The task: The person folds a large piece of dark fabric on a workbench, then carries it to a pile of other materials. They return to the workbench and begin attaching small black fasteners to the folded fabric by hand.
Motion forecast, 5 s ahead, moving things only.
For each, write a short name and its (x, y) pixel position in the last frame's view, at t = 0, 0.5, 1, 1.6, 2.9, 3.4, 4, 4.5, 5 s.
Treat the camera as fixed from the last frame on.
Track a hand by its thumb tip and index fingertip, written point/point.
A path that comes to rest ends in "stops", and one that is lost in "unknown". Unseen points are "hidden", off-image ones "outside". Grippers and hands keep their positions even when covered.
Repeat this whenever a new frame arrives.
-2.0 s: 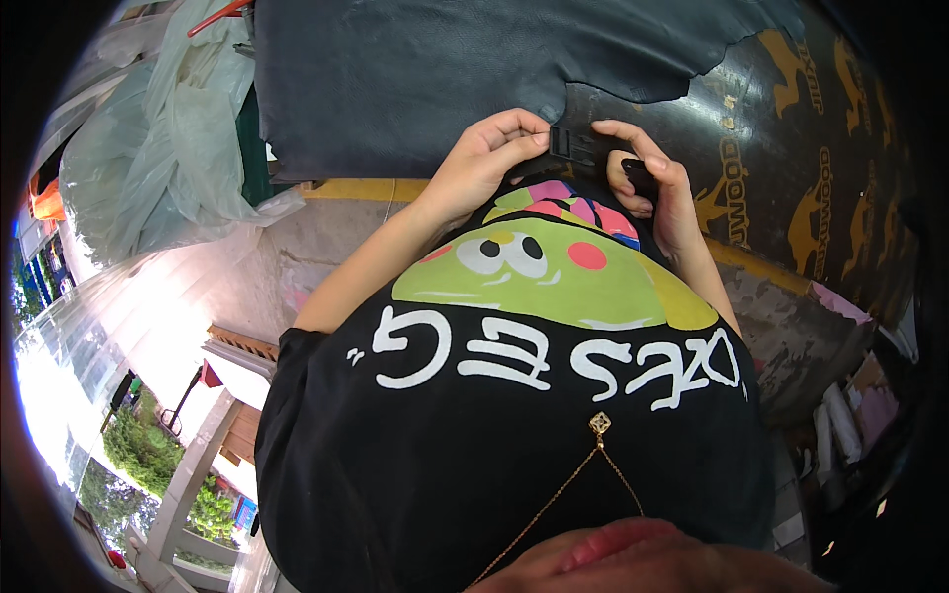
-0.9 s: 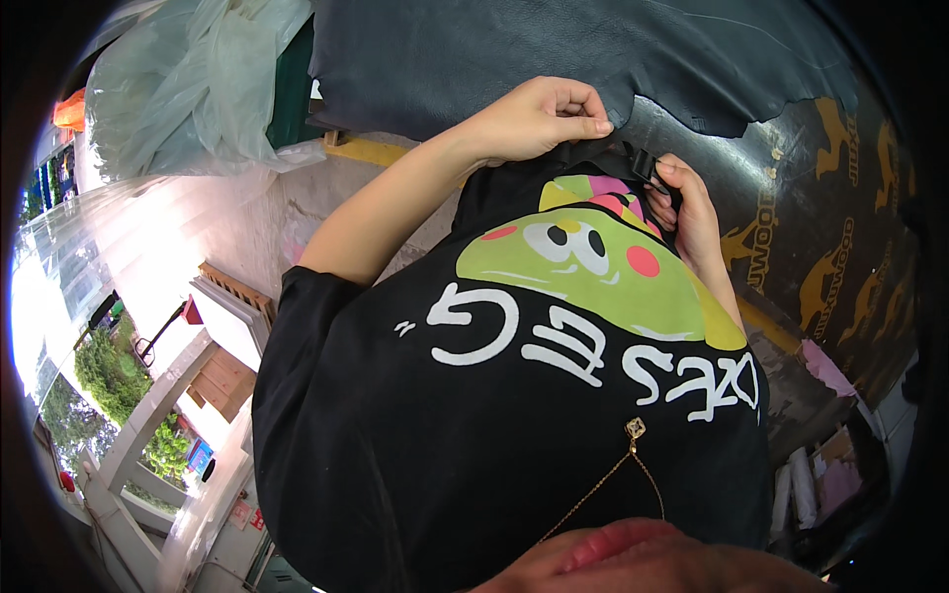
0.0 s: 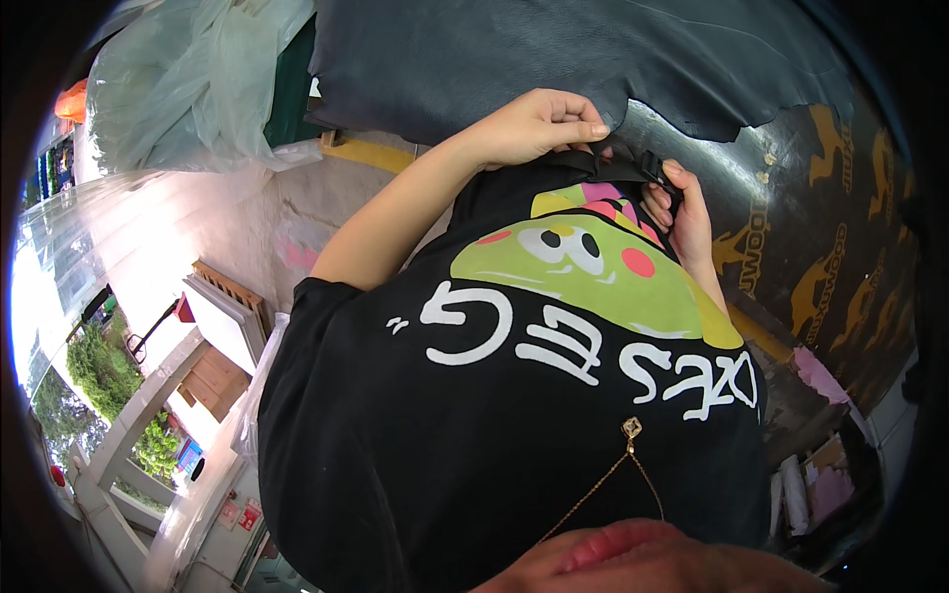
black strap with plastic buckle: (648, 165) (637, 166) (635, 159) (632, 157) (622, 194) (623, 185) (615, 200) (586, 164) (594, 177)
left hand: (607, 131)/(599, 145) (619, 127)/(609, 143) (618, 173)/(607, 164) (603, 158)/(618, 146) (574, 208)/(605, 194) (546, 187)/(529, 172) (480, 212)/(478, 199) (537, 193)/(539, 185) (539, 156)/(543, 163)
right hand: (670, 164)/(653, 184) (661, 165)/(645, 185) (657, 156)/(635, 172) (644, 164)/(633, 158) (635, 177)/(629, 193) (643, 184)/(673, 208) (640, 231)/(645, 218) (638, 170)/(625, 168) (606, 167)/(621, 195)

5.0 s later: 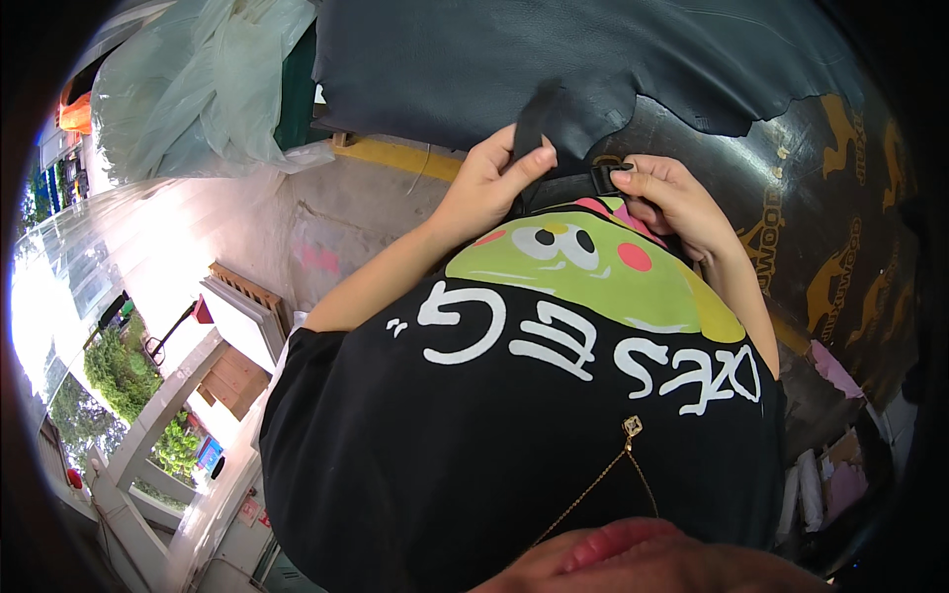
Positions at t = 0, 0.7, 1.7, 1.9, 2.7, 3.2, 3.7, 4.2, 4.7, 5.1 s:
black strap with plastic buckle: (605, 178) (616, 197) (634, 177) (642, 176) (673, 211) (645, 224) (643, 232) (641, 243) (654, 261) (661, 257)
left hand: (548, 157)/(553, 164) (592, 174)/(585, 164) (658, 198)/(629, 207) (652, 197)/(622, 208) (670, 192)/(645, 212) (639, 201)/(628, 221) (644, 207)/(623, 240) (642, 224)/(625, 246) (652, 247)/(645, 253) (655, 273)/(647, 248)
right hand: (617, 167)/(632, 195) (628, 194)/(646, 215) (626, 160)/(628, 144) (656, 165)/(652, 143) (691, 242)/(705, 242) (695, 368)/(710, 360) (655, 274)/(658, 267) (649, 272)/(651, 283) (684, 257)/(671, 277) (686, 249)/(674, 267)

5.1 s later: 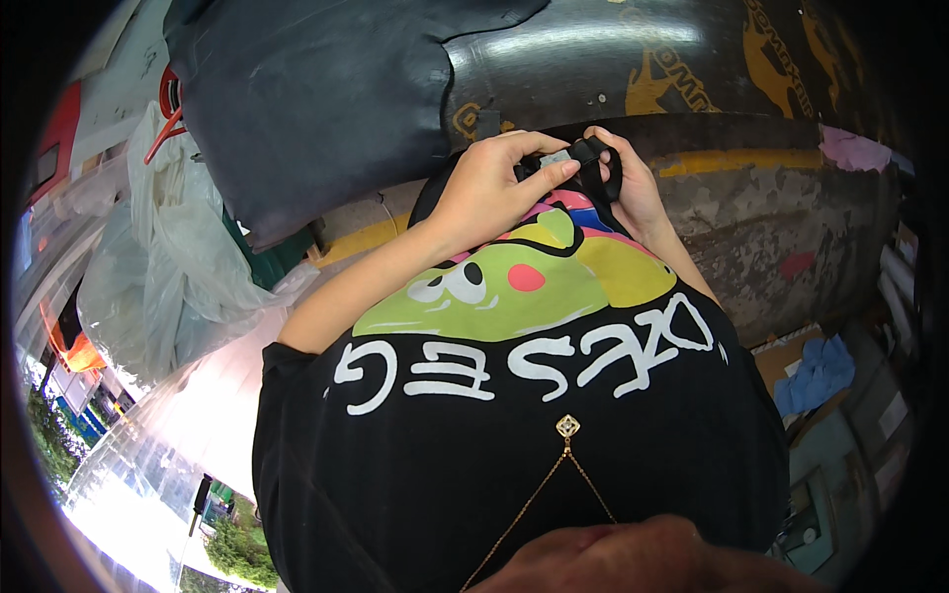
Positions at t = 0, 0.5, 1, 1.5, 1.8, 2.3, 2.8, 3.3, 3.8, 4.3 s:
black strap with plastic buckle: (580, 153) (584, 150) (584, 153) (569, 149) (574, 150) (574, 161) (581, 141) (572, 87) (542, 79) (557, 84)
left hand: (575, 169)/(561, 155) (564, 157)/(556, 156) (583, 179)/(569, 146) (576, 167)/(559, 145) (574, 159)/(562, 159) (573, 151)/(558, 186) (578, 142)/(565, 178) (567, 72)/(564, 108) (549, 87)/(544, 90) (549, 71)/(557, 107)
right hand: (600, 129)/(603, 153) (606, 123)/(612, 155) (604, 117)/(595, 142) (601, 159)/(596, 150) (594, 160)/(590, 151) (586, 173)/(584, 165) (595, 156)/(595, 157) (589, 89)/(592, 92) (562, 70)/(577, 68) (571, 75)/(576, 86)

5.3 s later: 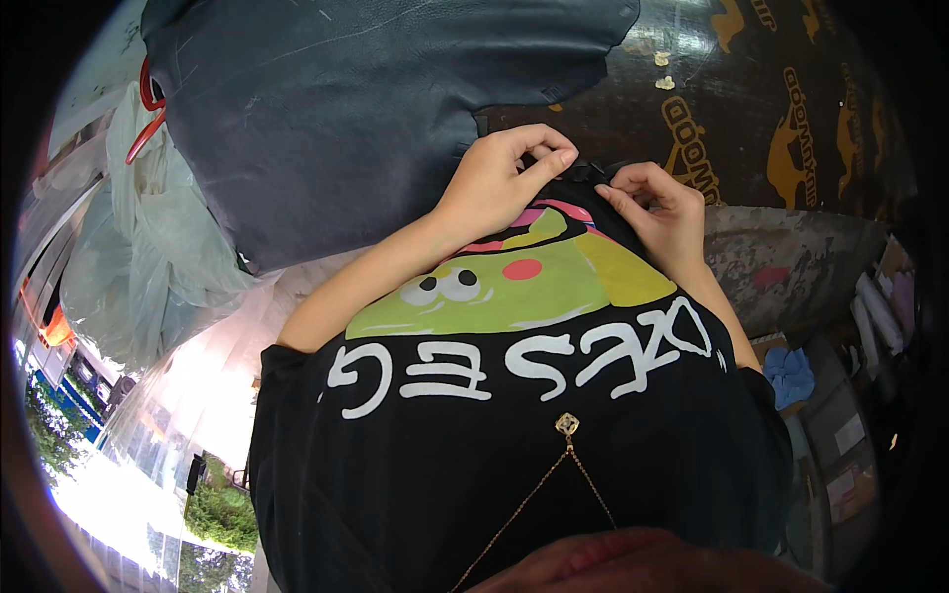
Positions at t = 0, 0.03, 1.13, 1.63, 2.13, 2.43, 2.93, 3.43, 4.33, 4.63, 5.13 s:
black strap with plastic buckle: (587, 172) (587, 170) (577, 176) (585, 176) (582, 180) (577, 188) (579, 190) (582, 194) (589, 196) stops
left hand: (572, 157)/(563, 162) (573, 154)/(564, 158) (568, 149)/(565, 143) (570, 188)/(577, 166) (566, 186)/(562, 172) (561, 191)/(561, 182) (569, 192)/(566, 181) (569, 200)/(564, 187) (588, 180)/(573, 183) (588, 183)/(579, 187) (574, 203)/(568, 185)
right hand: (606, 188)/(610, 181) (605, 189)/(608, 181) (591, 188)/(594, 175) (587, 188)/(598, 186) (577, 195)/(592, 192) (583, 187)/(588, 193) (591, 191)/(597, 186) (593, 186)/(595, 189) (574, 209)/(595, 181) (589, 218)/(597, 181) (582, 218)/(593, 187)

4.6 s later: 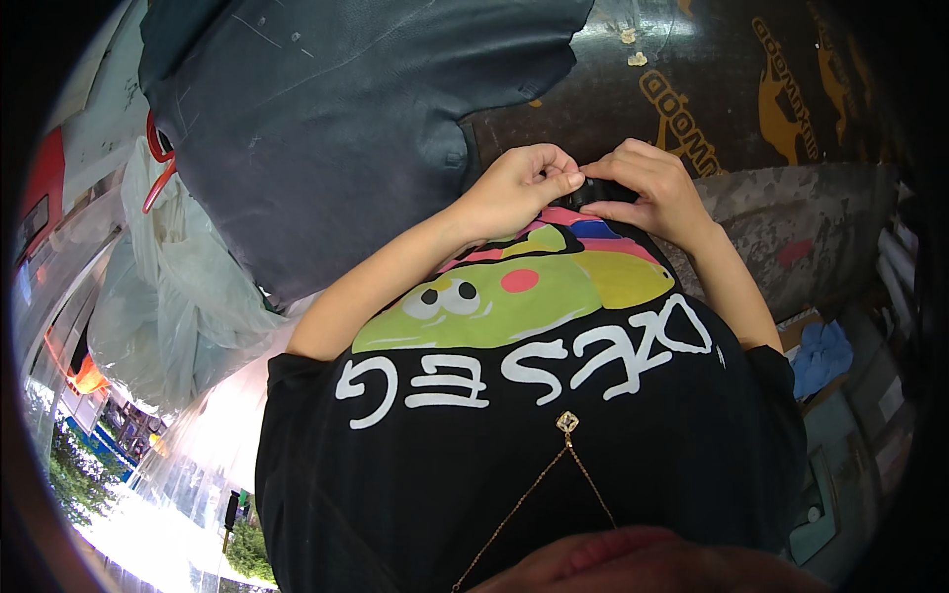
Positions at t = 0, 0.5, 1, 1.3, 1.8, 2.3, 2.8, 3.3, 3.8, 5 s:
left hand: (584, 178)/(576, 185) (574, 201)/(565, 184) (579, 192)/(568, 190) (580, 190)/(572, 190) (576, 196)/(561, 182) (583, 173)/(569, 180) (582, 181)/(566, 182) (578, 197)/(566, 187) (584, 183)/(578, 189) (588, 178)/(584, 188)
right hand: (591, 213)/(591, 174) (584, 214)/(590, 182) (585, 204)/(589, 178) (589, 201)/(590, 173) (584, 208)/(580, 178) (608, 204)/(614, 196) (610, 188)/(608, 198) (596, 209)/(591, 185) (583, 212)/(591, 179) (597, 209)/(602, 178)

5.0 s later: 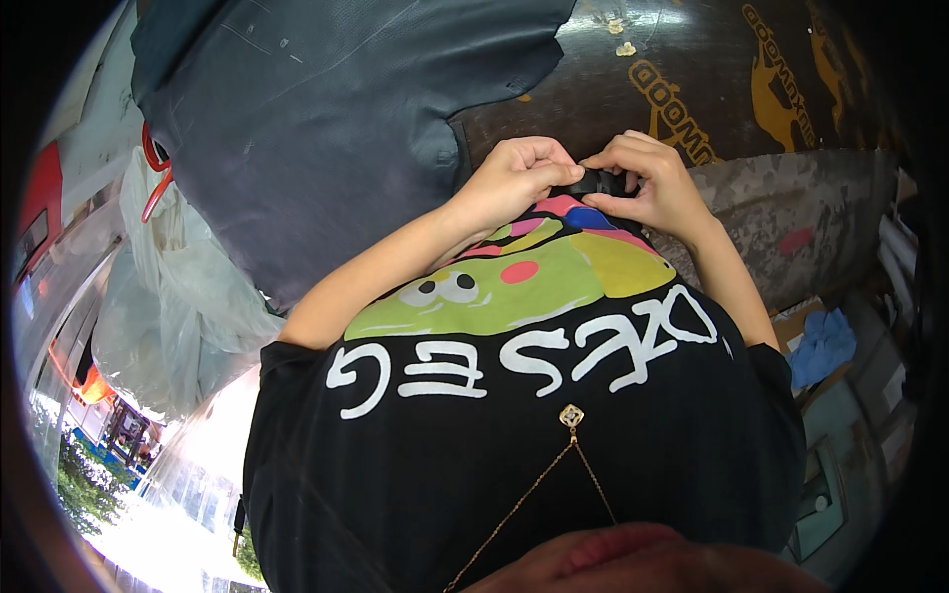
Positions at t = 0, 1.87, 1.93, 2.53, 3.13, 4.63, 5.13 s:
black strap with plastic buckle: (590, 181) (579, 200) (577, 200) (565, 175) (579, 172) (586, 171) (596, 169)
left hand: (581, 172)/(577, 182) (559, 207)/(559, 191) (560, 208)/(560, 192) (563, 194)/(570, 163) (572, 181)/(570, 163) (577, 180)/(575, 164) (579, 171)/(583, 155)
right hand: (591, 202)/(596, 171) (596, 201)/(593, 201) (590, 204)/(588, 203) (582, 187)/(586, 188) (590, 172)/(596, 184) (634, 215)/(635, 213) (642, 199)/(630, 202)

